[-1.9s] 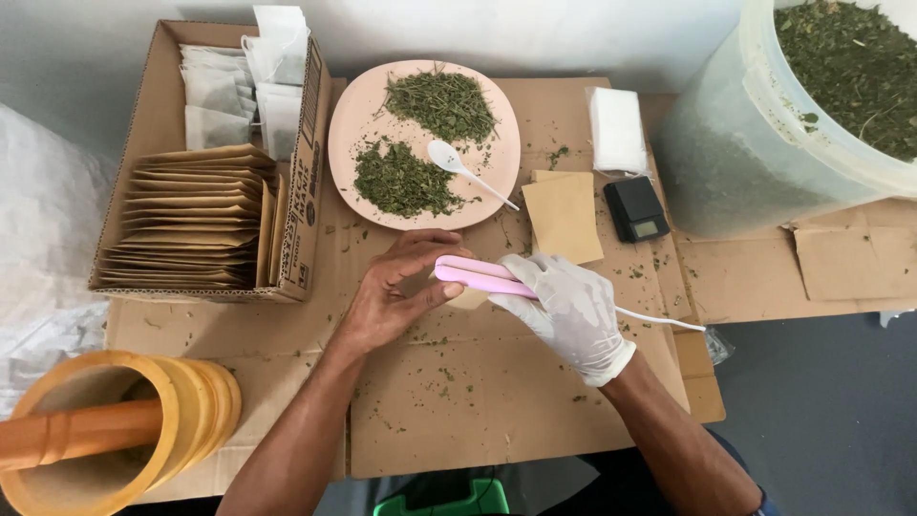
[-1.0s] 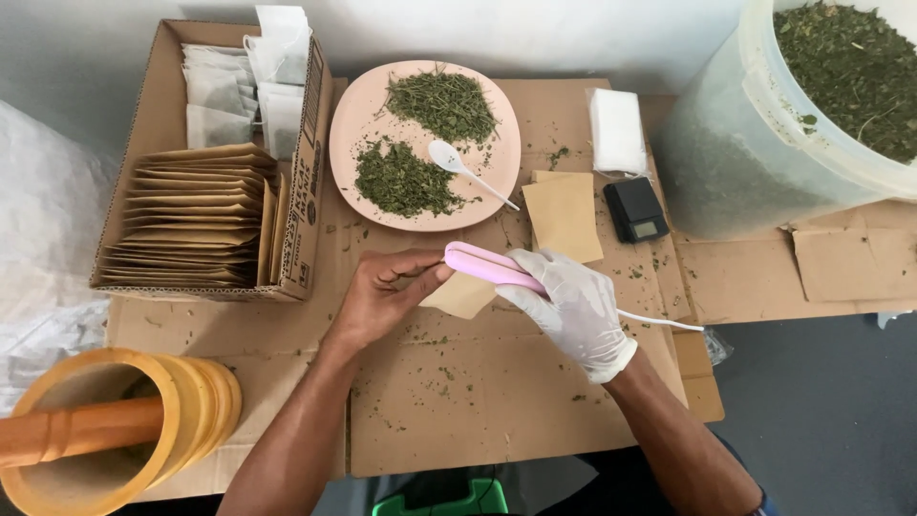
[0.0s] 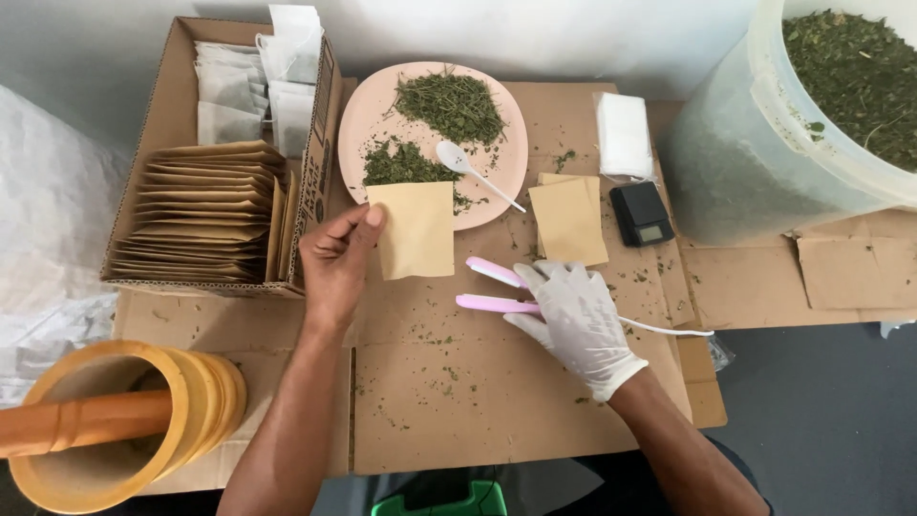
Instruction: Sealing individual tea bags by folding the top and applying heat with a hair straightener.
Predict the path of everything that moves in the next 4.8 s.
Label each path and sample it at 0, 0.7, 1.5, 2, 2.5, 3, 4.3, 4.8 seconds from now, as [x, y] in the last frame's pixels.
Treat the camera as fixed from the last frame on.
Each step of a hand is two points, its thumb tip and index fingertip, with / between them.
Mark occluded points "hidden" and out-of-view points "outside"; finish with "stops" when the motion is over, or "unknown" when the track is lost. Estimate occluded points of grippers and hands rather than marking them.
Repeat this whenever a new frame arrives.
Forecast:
brown paper sachet: [413, 229] [439, 239] [470, 256] [493, 276] [421, 174] [224, 32] [227, 140] [219, 151]
left hand: [374, 212]/[381, 203] [393, 226]/[403, 219] [407, 227]/[388, 170] [474, 268]/[493, 255] [377, 139]/[405, 145] [123, 8]/[142, 11] [182, 127]/[221, 128] [247, 121]/[260, 150]
right hand: [511, 320]/[516, 271] [499, 258]/[498, 245] [496, 266]/[499, 258] [503, 261]/[508, 258] [557, 220]/[551, 193] [553, 262]/[547, 246] [553, 271]/[543, 257] [545, 276]/[537, 261]

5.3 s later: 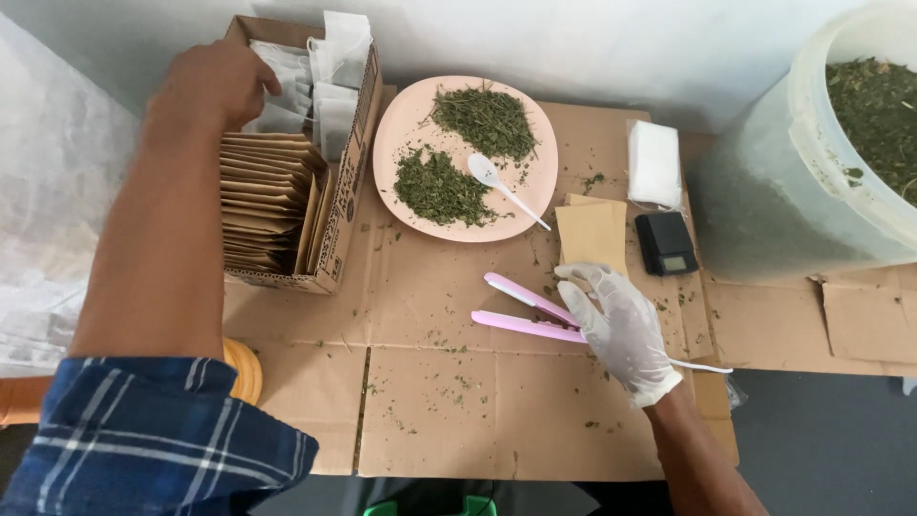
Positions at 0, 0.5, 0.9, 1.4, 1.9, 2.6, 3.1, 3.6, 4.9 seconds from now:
white filled tea bag: [278, 120] [278, 120] [278, 120] [290, 121] [275, 111] [461, 87] [567, 251] [522, 297] [529, 307]
left hand: [234, 93]/[277, 98] [266, 124]/[277, 112] [274, 124]/[274, 110] [268, 127]/[279, 117] [262, 103]/[263, 97] [451, 64]/[469, 17] [549, 242]/[545, 212] [529, 309]/[533, 248] [520, 311]/[529, 268]
right hand: [566, 289]/[559, 275] [565, 289]/[559, 273] [563, 291]/[558, 274] [561, 292]/[556, 277] [561, 292]/[556, 275] [572, 288]/[558, 267] [569, 277]/[563, 257] [536, 314]/[542, 295] [548, 289]/[552, 278]

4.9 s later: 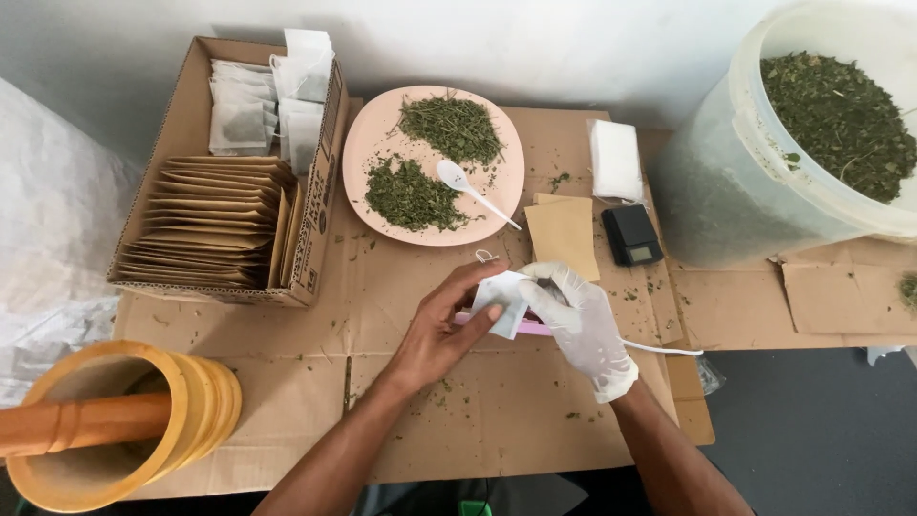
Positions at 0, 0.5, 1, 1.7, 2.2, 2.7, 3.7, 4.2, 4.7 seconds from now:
pink hair straightener: [530, 325] [530, 325] [501, 309] [544, 279] [515, 303] [515, 301] [515, 299] [513, 297] [506, 298]
white filled tea bag: [500, 304] [500, 300] [421, 255] [461, 282] [489, 314] [489, 313] stops
left hand: [495, 310]/[500, 268] [492, 306]/[473, 234] [412, 265]/[372, 193] [445, 293]/[426, 219] [481, 318]/[478, 248] [482, 318]/[478, 248] [482, 314]/[476, 245] stops
right hand: [521, 287]/[524, 276] [523, 283]/[524, 271] [503, 331]/[517, 278] [534, 302]/[544, 256] [513, 324]/[518, 282] [514, 318]/[517, 281] [512, 316]/[518, 281] [509, 314]/[517, 282] [507, 308]/[505, 288]

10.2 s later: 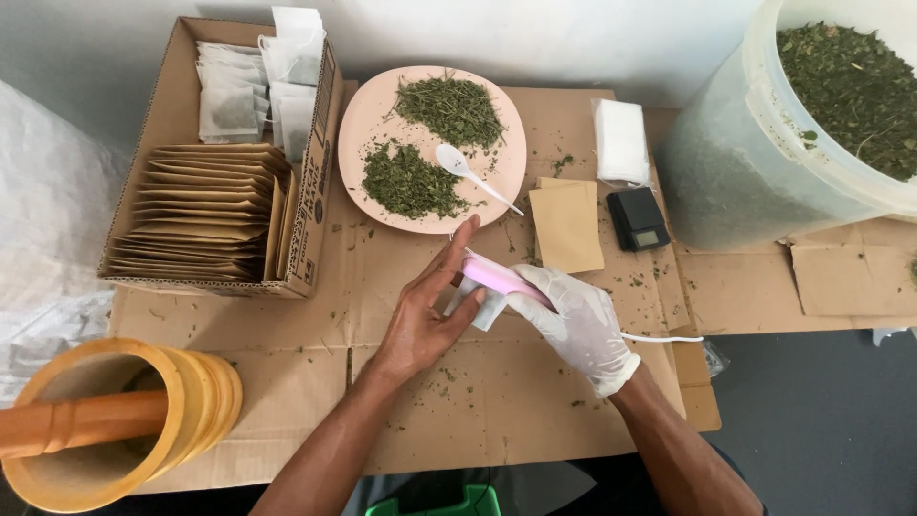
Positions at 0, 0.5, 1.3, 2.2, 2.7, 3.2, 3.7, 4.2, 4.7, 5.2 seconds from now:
right hand: [506, 296]/[515, 265] [506, 298]/[515, 265] [503, 295]/[511, 264] [521, 291]/[508, 289] [517, 290]/[506, 289] [504, 294]/[512, 262] stops

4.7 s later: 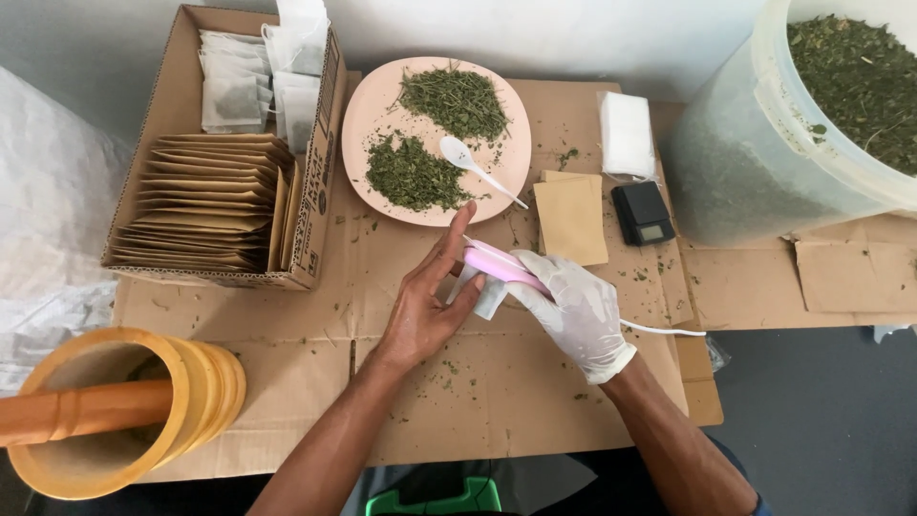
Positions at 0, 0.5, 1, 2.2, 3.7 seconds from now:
pink hair straightener: [510, 271] [511, 271] [511, 271] [549, 249] [520, 295]
white filled tea bag: [483, 292] [483, 292] [484, 292] [448, 254] [454, 193]
left hand: [482, 278]/[465, 207] [480, 279]/[463, 207] [481, 278]/[464, 207] [431, 253]/[396, 180] [445, 186]/[409, 118]
right hand: [511, 288]/[518, 258] [512, 288]/[520, 258] [510, 288]/[518, 259] [540, 266]/[558, 227] [581, 273]/[571, 229]

